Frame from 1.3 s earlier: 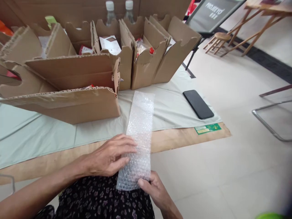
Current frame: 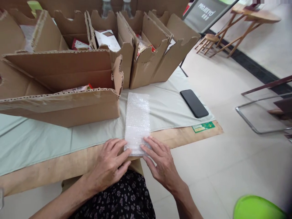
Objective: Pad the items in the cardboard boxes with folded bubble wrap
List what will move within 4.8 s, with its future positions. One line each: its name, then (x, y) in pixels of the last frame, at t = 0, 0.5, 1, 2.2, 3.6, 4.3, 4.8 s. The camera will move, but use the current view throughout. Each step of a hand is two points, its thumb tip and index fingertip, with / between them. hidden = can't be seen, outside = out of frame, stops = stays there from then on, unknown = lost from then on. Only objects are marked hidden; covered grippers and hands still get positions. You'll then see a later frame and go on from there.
bubble wrap sheet: (138, 125) (136, 124) (133, 125) (134, 140) hidden (91, 78) (91, 82)
left hand: (127, 156)/(132, 151) (128, 141)/(131, 139) (125, 138)/(128, 134) (135, 154)/(135, 139) (105, 149)/(109, 136) (105, 146)/(110, 139) (68, 143)/(65, 132)
right hand: (146, 155)/(140, 147) (148, 148)/(144, 142) (146, 141)/(144, 132) (139, 146)/(136, 138) unknown

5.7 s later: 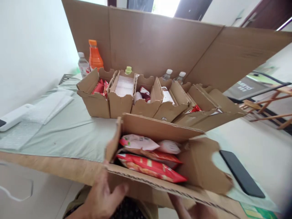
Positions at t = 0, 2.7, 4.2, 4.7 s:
cardboard box with snack packets: (162, 164) (67, 96) (69, 92) (69, 92)
left hand: (125, 172)/(118, 146) (39, 96)/(57, 97) (73, 118)/(65, 107) (84, 145)/(85, 137)
right hand: (171, 183)/(174, 182) (76, 129)/(84, 110) (76, 148)/(73, 141) (136, 151)/(131, 143)

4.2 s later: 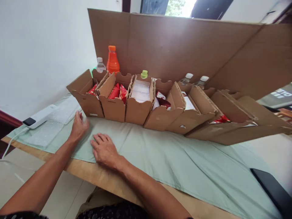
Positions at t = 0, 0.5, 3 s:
left hand: (90, 121)/(84, 110) (100, 149)/(101, 141) (157, 159)/(162, 155)
right hand: (92, 152)/(89, 144) (153, 163)/(147, 153) unknown

